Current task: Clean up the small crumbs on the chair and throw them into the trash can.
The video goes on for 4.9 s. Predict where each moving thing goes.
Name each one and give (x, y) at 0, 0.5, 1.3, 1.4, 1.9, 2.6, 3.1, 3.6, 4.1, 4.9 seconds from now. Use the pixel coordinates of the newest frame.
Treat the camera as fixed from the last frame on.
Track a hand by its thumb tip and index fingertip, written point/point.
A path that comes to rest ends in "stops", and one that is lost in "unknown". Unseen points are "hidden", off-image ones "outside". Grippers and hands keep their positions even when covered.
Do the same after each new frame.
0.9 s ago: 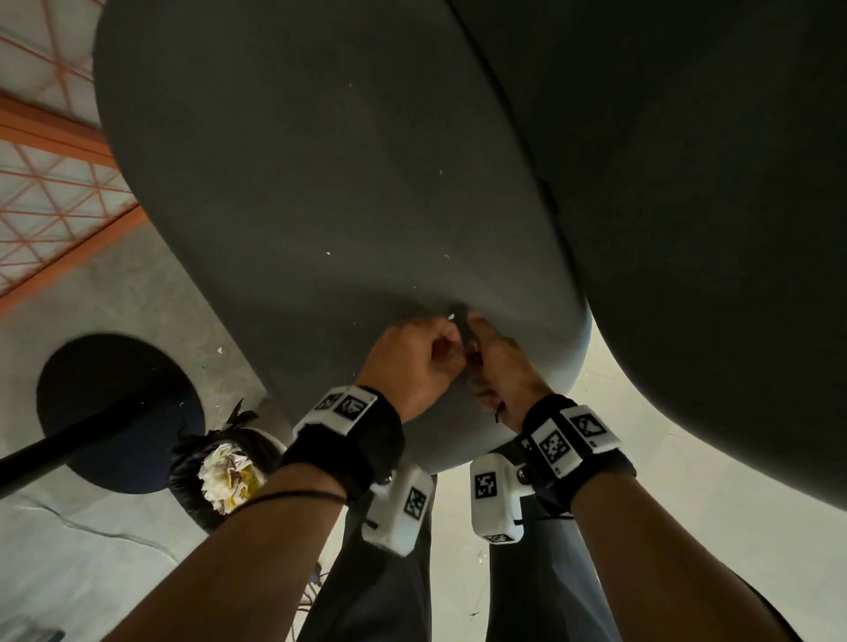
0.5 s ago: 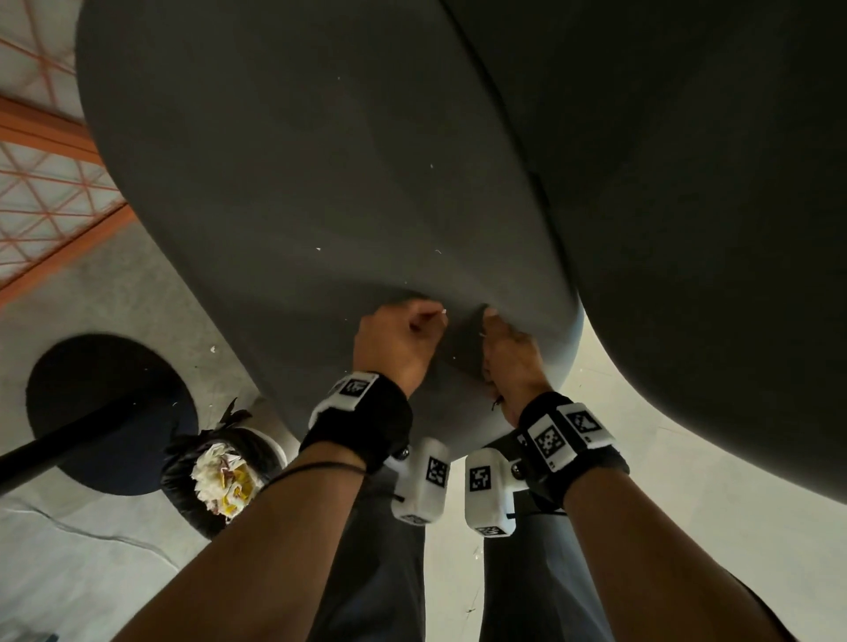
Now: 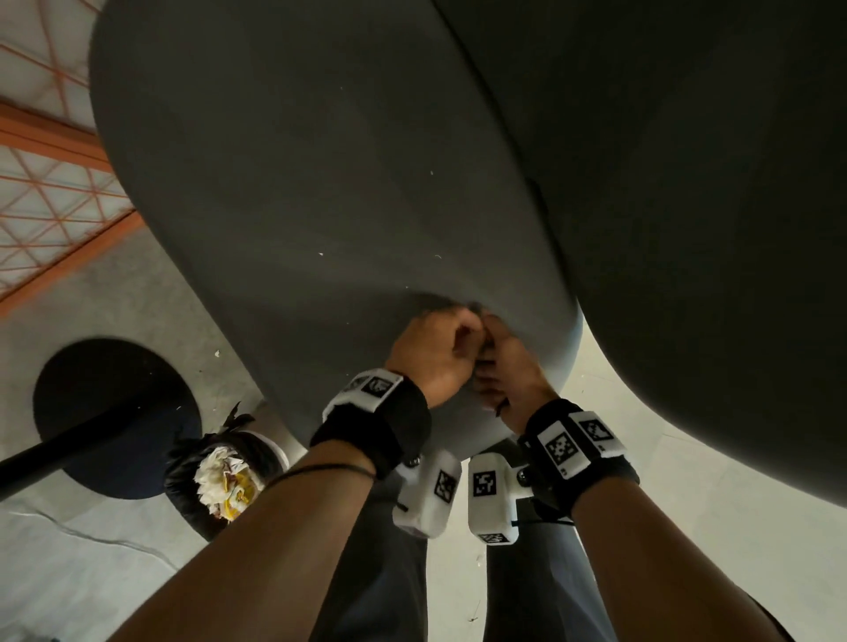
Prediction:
left hand: (474, 337)/(484, 339) (376, 276)/(376, 265) (405, 324)/(420, 327) (415, 341)/(429, 342) (387, 341)/(382, 333) (410, 331)/(399, 320) (455, 485)/(465, 473) outside unknown
right hand: (485, 307)/(483, 355) (465, 305)/(483, 340) (417, 281)/(421, 327) (411, 287)/(410, 344) (447, 341)/(454, 383) (465, 360)/(481, 400) (412, 428)/(427, 475) (325, 533)/(347, 589) unknown

